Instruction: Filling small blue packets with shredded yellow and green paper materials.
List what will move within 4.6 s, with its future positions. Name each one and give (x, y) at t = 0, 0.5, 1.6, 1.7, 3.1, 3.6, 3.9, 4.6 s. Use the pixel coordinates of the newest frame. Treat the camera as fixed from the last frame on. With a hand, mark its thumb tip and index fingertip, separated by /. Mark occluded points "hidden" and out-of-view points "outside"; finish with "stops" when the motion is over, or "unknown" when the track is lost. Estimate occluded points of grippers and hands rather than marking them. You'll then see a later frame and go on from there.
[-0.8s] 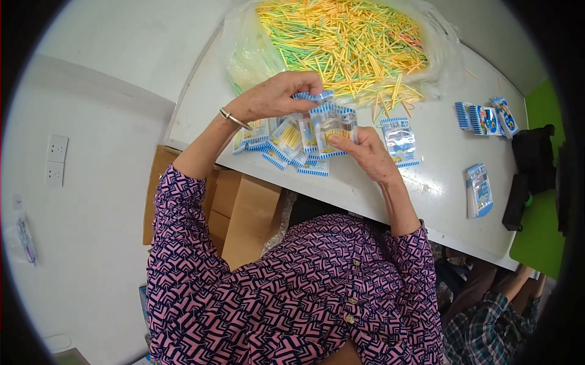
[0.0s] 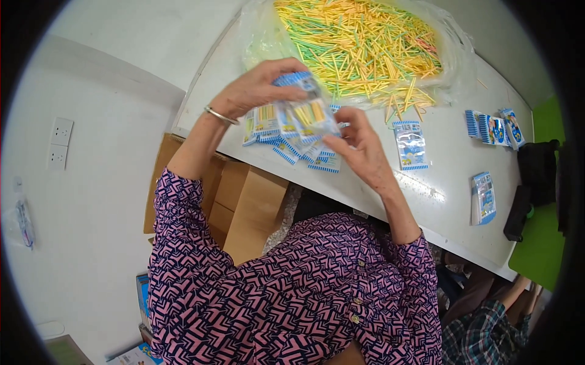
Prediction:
small stack of filled blue packets: (304, 108) (268, 114) stops
bunch of blue striped packets: (312, 149) (312, 149) (330, 138) (330, 139) (343, 151) (345, 155) (350, 158) (349, 142)
left hand: (306, 97)/(312, 84) (268, 105)/(273, 96) (331, 150)/(329, 122) (332, 152)/(329, 122) (323, 153)/(317, 135) (331, 149)/(329, 135) (328, 142)/(334, 135) (353, 163)/(333, 104)
right hand: (327, 136)/(329, 121) (298, 131)/(300, 122) (342, 142)/(353, 125) (342, 141)/(354, 124) (358, 147)/(366, 130) (354, 152)/(366, 131) (355, 157)/(367, 135) (355, 156)/(365, 122)

